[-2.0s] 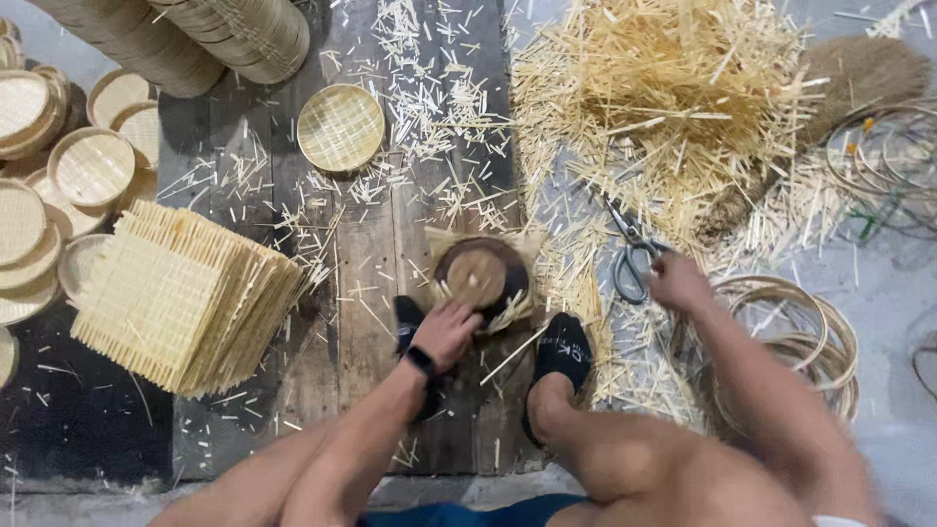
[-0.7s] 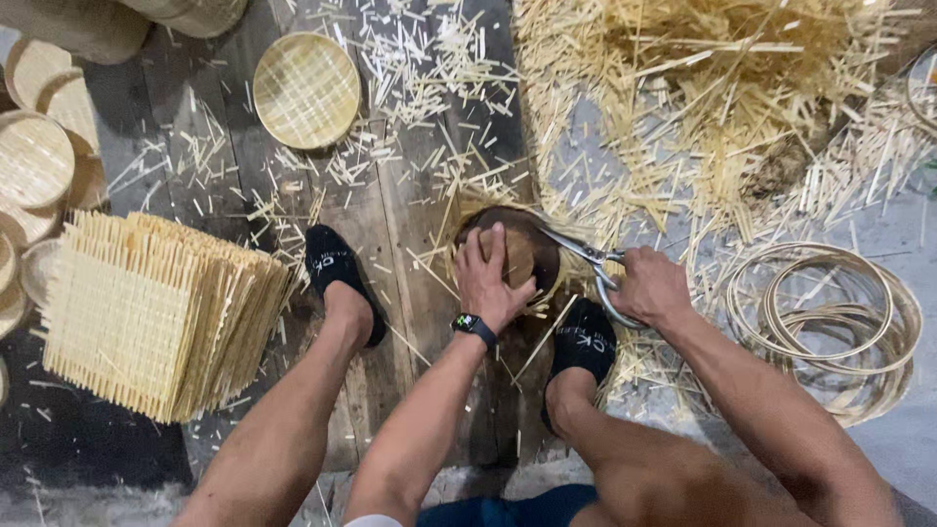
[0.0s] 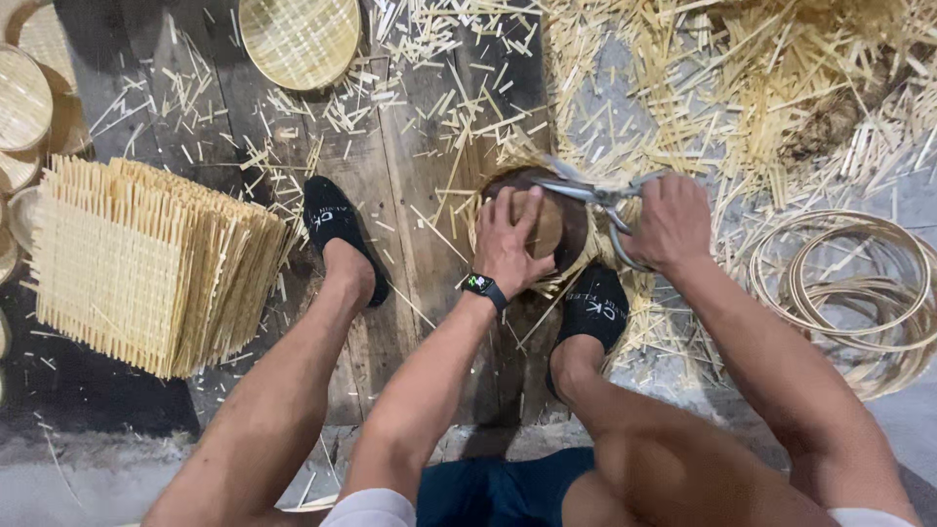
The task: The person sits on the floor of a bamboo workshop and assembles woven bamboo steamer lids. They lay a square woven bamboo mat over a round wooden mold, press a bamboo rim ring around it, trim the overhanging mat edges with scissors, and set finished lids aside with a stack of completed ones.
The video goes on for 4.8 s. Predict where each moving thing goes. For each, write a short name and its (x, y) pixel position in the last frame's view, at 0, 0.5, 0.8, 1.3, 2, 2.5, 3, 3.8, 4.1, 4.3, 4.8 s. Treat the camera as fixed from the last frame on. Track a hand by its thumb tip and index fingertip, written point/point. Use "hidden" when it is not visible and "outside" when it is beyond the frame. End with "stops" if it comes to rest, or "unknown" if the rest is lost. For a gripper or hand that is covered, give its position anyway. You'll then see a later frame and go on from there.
large metal scissors: (603, 199) (602, 194) (606, 193) (594, 191) (589, 190) (591, 197) (591, 187) (596, 187) (593, 186) (607, 190) (648, 167)
dark round wooden mold: (533, 222) (530, 222) (526, 220) (524, 224) (523, 224) (519, 222) (512, 221) (514, 221) (518, 217) (516, 219) (517, 227)
round woven bamboo lid: (531, 224) (529, 224) (523, 223) (522, 224) (520, 226) (518, 222) (512, 221) (514, 221) (518, 217) (516, 219) (518, 228)
left hand: (549, 261)/(540, 187) (549, 258)/(546, 188) (538, 262)/(551, 194) (553, 250)/(523, 182) (534, 270)/(542, 194) (554, 253)/(532, 185) (539, 267)/(541, 194) (528, 267)/(544, 196) (542, 259)/(538, 186) (529, 267)/(538, 197) (520, 278)/(551, 216)
right hand: (619, 224)/(654, 198) (628, 211)/(652, 186) (626, 210)/(656, 187) (628, 215)/(649, 199) (617, 215)/(647, 188) (613, 211)/(636, 187) (621, 203)/(642, 191) (625, 197)/(642, 190) (626, 199)/(644, 188) (627, 199)/(648, 182) (657, 192)/(689, 193)

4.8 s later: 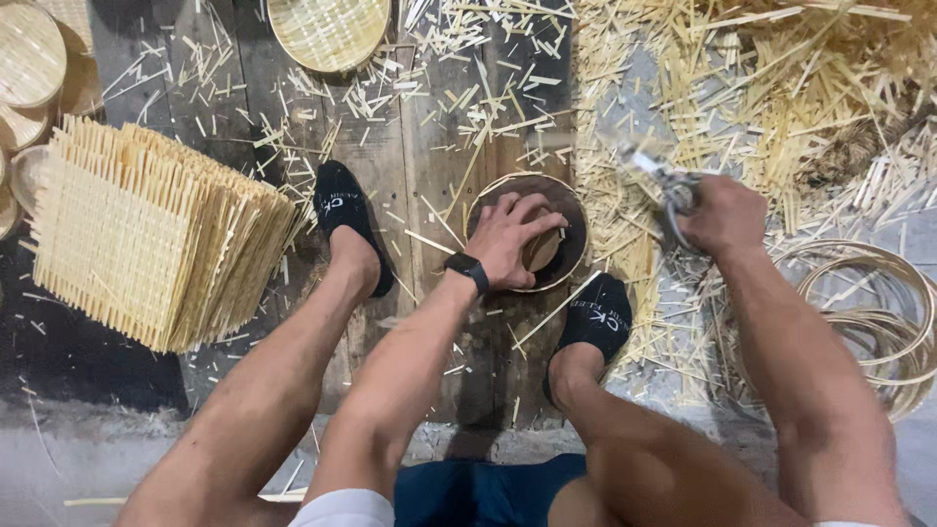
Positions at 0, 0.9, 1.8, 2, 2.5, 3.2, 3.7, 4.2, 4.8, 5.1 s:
large metal scissors: (666, 183) (707, 175) stops
dark round wooden mold: (529, 231) (564, 250) (565, 257) (551, 256) (556, 259) (622, 278) (694, 226) (681, 240) (670, 224) (678, 224)
round woven bamboo lid: (529, 233) (540, 245) (536, 235) (532, 238) (531, 232) (552, 214) (506, 186) (505, 160) outside outside
left hand: (527, 283)/(564, 223) (537, 175)/(525, 173) (478, 235)/(491, 236) (501, 267)/(504, 254) (511, 265)/(503, 245) (534, 205)/(528, 184) (455, 211)/(460, 203) (469, 223)/(491, 206) (353, 52)/(358, 41) (359, 56)/(364, 54)
right hand: (669, 209)/(700, 212) (577, 210)/(582, 208) (578, 248)/(578, 256) (572, 256)/(566, 258) (576, 239)/(605, 227) (542, 259)/(570, 207) (663, 242)/(724, 194) (656, 259)/(712, 210) (661, 271)/(716, 217) (668, 254)/(724, 205)

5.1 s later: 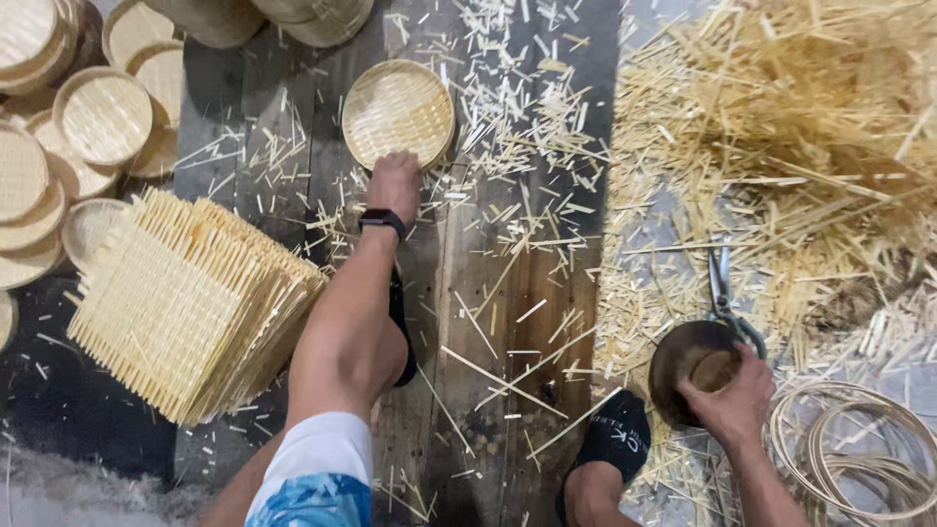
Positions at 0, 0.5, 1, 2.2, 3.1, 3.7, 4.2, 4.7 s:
dark round wooden mold: (703, 372) (567, 362) (513, 462) (513, 462) hidden hidden hidden hidden
round woven bamboo lid: (398, 116) (394, 143) stops
square woven bamboo mat: (154, 315) (154, 315) (167, 284) (522, 286) (549, 330) (555, 345) stops
bamboo rim ring: hidden hidden hidden hidden hidden (867, 492) (891, 502) (723, 450)
left hand: (414, 171)/(418, 169) (514, 292)/(510, 284) (233, 315)/(198, 301) (491, 368)/(510, 346) (485, 320)/(474, 308) (427, 309)/(394, 282) (500, 315)/(470, 276) (636, 357)/(650, 327)
right hand: (682, 382)/(735, 343) (609, 321)/(599, 320) (601, 347)/(594, 349) (662, 340)/(621, 331) (589, 340)/(601, 327) (771, 499)/(798, 490) (852, 498)/(858, 493) outside/(819, 515)

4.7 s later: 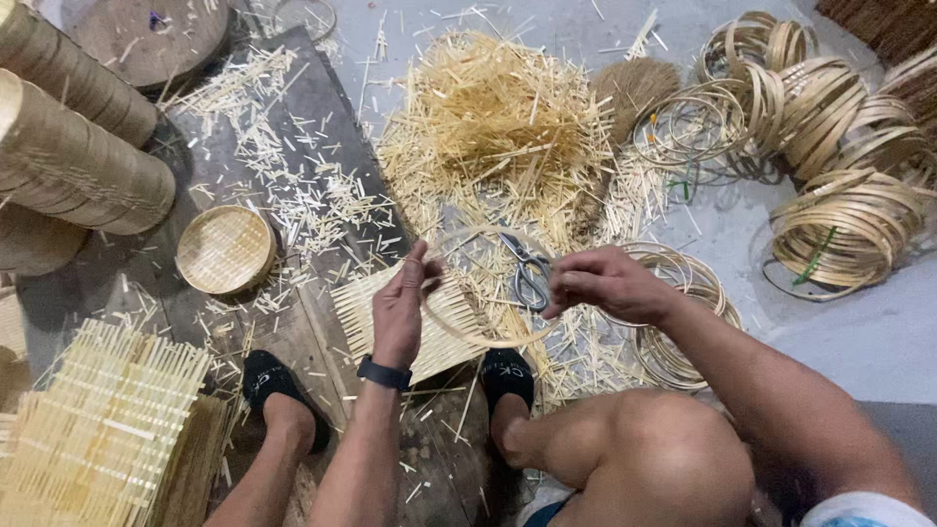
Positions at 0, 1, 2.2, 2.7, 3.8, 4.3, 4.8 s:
square woven bamboo mat: (413, 319) (413, 319) (413, 319) (413, 319) (402, 310) (409, 297) (407, 296)
bamboo rim ring: (490, 287) (459, 370) (410, 310) (414, 321) stops
left hand: (415, 266)/(424, 251) (339, 283)/(370, 328) (358, 316)/(353, 312) (368, 334)/(362, 334) (370, 334)/(362, 333) (395, 278)/(396, 274) (390, 277)/(393, 269)
right hand: (561, 278)/(550, 286) (380, 321)/(385, 310) (444, 279)/(449, 274) (451, 294)/(454, 289) (448, 303)/(453, 293) (411, 381)/(394, 333) (410, 372)/(396, 334)

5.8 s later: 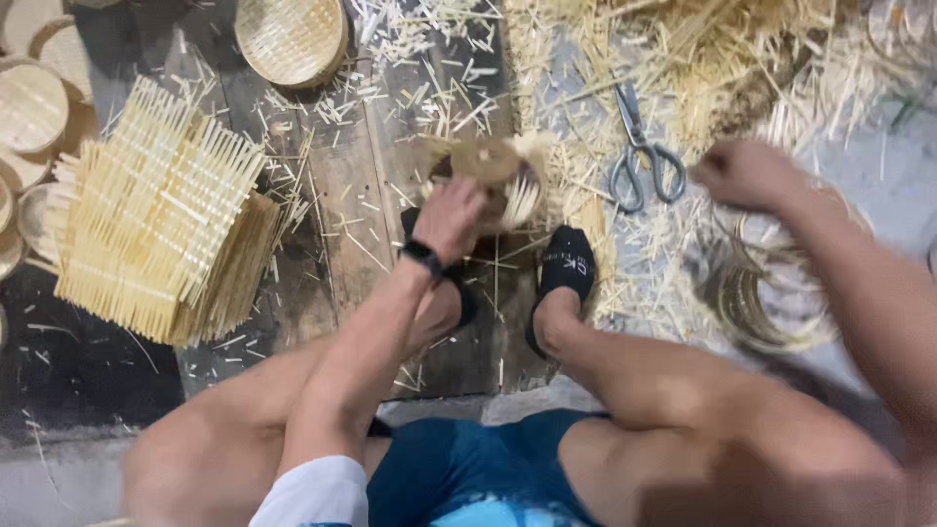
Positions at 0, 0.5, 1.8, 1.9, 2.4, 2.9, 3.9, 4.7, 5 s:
large metal scissors: (638, 146) (640, 166) (574, 184) (565, 177) (570, 182) (571, 178) (548, 168) (547, 170) (558, 168)
dark round wooden mold: (483, 176) (471, 192) (492, 193) (494, 192) (488, 192) (482, 192) stops
left hand: (469, 216)/(481, 203) (511, 200)/(456, 153) (516, 228)/(492, 160) (516, 230)/(498, 161) (504, 237)/(504, 164) (513, 225)/(476, 153) (488, 247)/(506, 171) (496, 231)/(495, 160) (508, 215)/(462, 154)
right hand: (688, 172)/(708, 170) (631, 203)/(644, 197) (589, 198)/(609, 182) (578, 197)/(602, 177) (594, 192)/(606, 184) (579, 202)/(605, 189) (568, 187)/(591, 164) (571, 185)/(597, 165) (576, 181)/(597, 162)

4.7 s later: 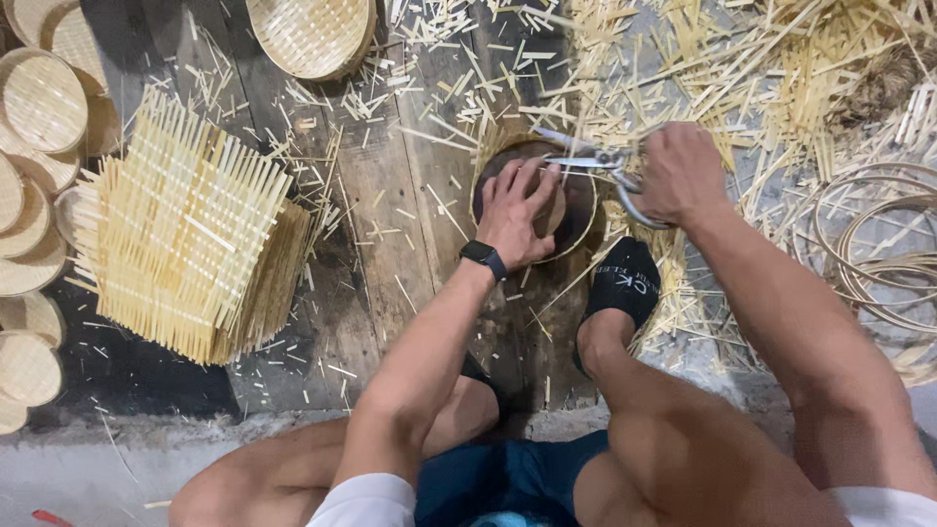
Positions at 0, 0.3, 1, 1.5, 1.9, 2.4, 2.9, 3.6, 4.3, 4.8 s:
large metal scissors: (609, 164) (622, 163) (625, 171) (623, 174) (651, 155) (720, 142) stops
dark round wooden mold: (534, 198) (530, 195) (530, 201) (528, 207) (529, 212) (538, 211) (541, 215) (532, 211) (532, 192) (573, 196)
square woven bamboo mat: (534, 195) (530, 194) (530, 203) (528, 208) (529, 214) (538, 213) (542, 219) (534, 216) (529, 197) (547, 174)
bamboo rim ring: (534, 198) (530, 197) (530, 203) (528, 208) (529, 214) (538, 213) (542, 219) (534, 216) (529, 195) (549, 174)
left hand: (547, 239)/(550, 160) (562, 223)/(510, 154) (542, 247)/(559, 172) (519, 254)/(571, 195) (516, 260)/(574, 207) (534, 152)/(524, 145) (543, 148)/(527, 145) (484, 194)/(483, 195) (495, 220)/(491, 222) (520, 193)/(515, 181)
right hand: (637, 182)/(670, 157) (644, 178)/(671, 154) (643, 186)/(668, 162) (646, 187)/(667, 170) (660, 174)/(680, 167) (605, 198)/(607, 190) (584, 192)/(590, 193) (590, 212)/(594, 222) (574, 215)/(597, 210) (564, 199)/(579, 182)

